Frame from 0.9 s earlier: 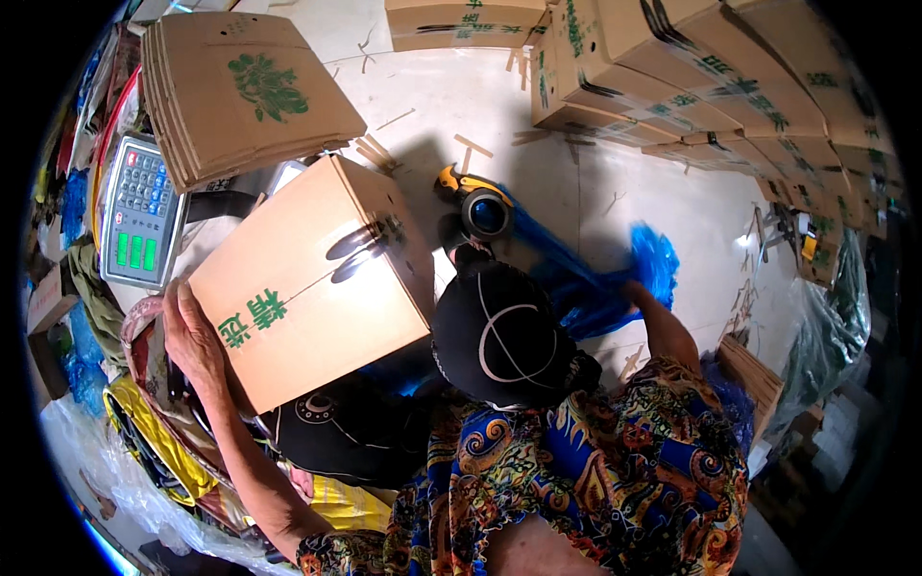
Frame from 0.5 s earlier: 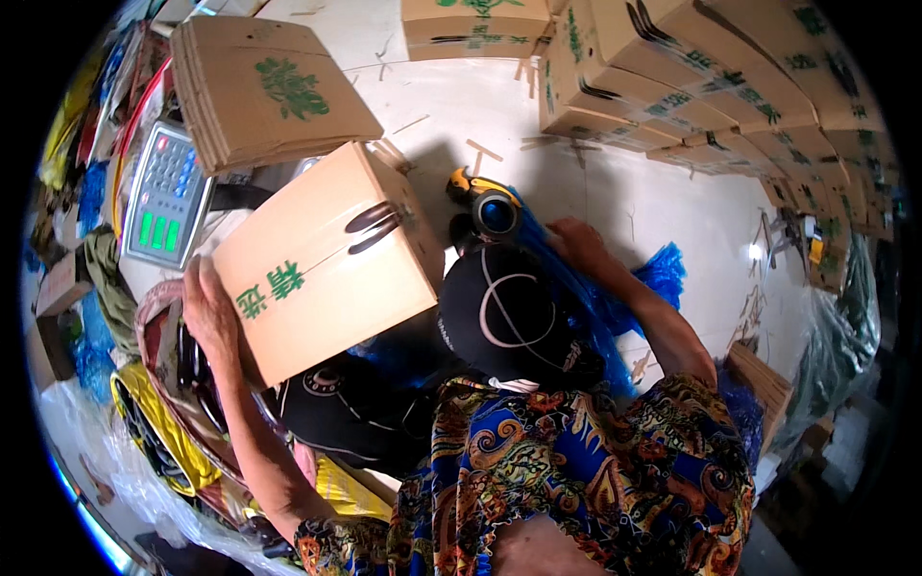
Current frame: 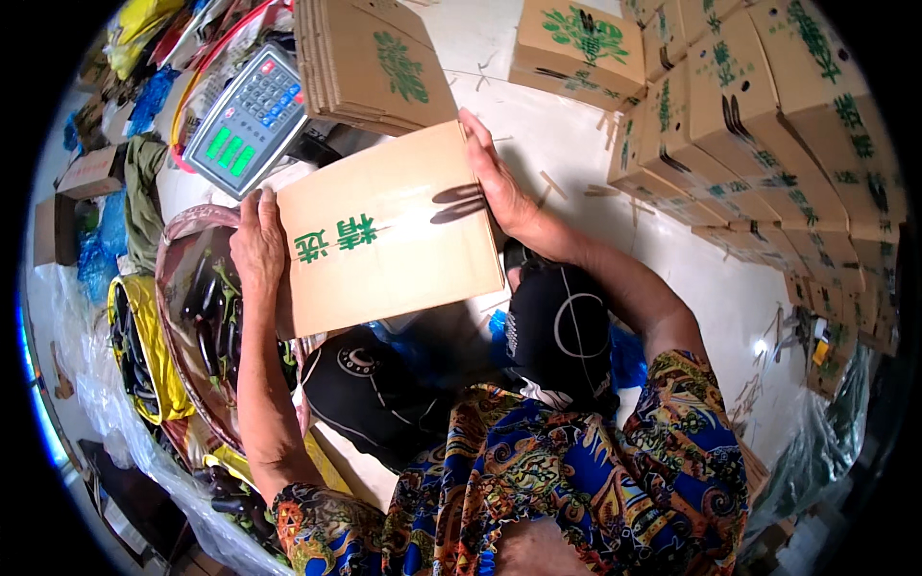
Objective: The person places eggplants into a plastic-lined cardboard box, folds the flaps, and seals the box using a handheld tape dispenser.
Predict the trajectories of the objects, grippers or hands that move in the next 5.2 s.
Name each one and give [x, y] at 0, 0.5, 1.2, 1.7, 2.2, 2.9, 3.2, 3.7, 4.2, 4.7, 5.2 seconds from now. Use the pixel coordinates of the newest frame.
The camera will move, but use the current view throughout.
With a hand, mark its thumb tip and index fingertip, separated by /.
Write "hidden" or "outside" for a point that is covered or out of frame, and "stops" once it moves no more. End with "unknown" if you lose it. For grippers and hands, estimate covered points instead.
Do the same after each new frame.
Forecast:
cardboard box with green print: [386, 230] [411, 259] [397, 243] [423, 255] [406, 264] [384, 274] stops
blue plastic liner bag: hidden hidden hidden hidden hidden [578, 316] [597, 331] [542, 227] [313, 287] [315, 323] [304, 335]
left hand: [266, 193]/[258, 191] [257, 258]/[282, 258] [320, 244]/[321, 229] [308, 259]/[310, 258] [304, 282]/[308, 275] [352, 303]/[355, 285] [393, 321]/[393, 304] [559, 320]/[546, 231] [318, 225]/[319, 244] [348, 221]/[370, 183] [193, 204]/[206, 189]
right hand: [473, 136]/[453, 117] [503, 163]/[482, 155] [422, 315]/[420, 260] [494, 176]/[489, 192] [471, 205]/[487, 206] [572, 308]/[587, 295] [588, 293]/[578, 293] [490, 192]/[459, 50] outside [347, 172]/[362, 109] [565, 439]/[530, 422]

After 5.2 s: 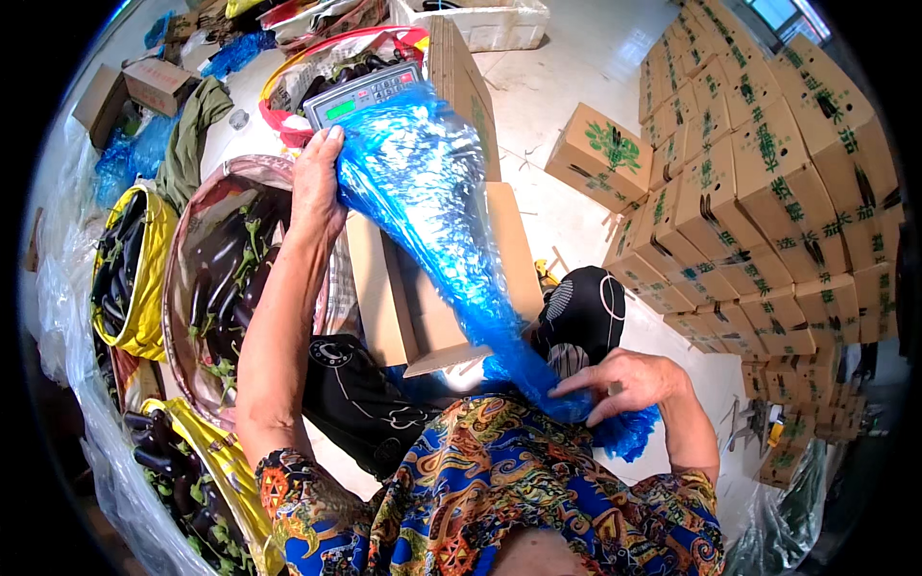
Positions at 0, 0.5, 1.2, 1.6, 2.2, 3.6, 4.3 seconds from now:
blue plastic liner bag: [447, 238] [453, 243] [481, 285] [454, 259] [451, 259] [451, 230] [445, 221]
left hand: [343, 128]/[355, 126] [399, 131]/[422, 123] [445, 194]/[451, 194] [321, 207]/[334, 194] [328, 183]/[333, 189] [412, 265]/[423, 241] [371, 204]/[385, 211]
right hand: [590, 409]/[563, 391] [497, 214]/[458, 199] [461, 218]/[458, 199] [582, 194]/[570, 177] [544, 148]/[536, 155] [529, 256]/[530, 257] [491, 236]/[492, 210]

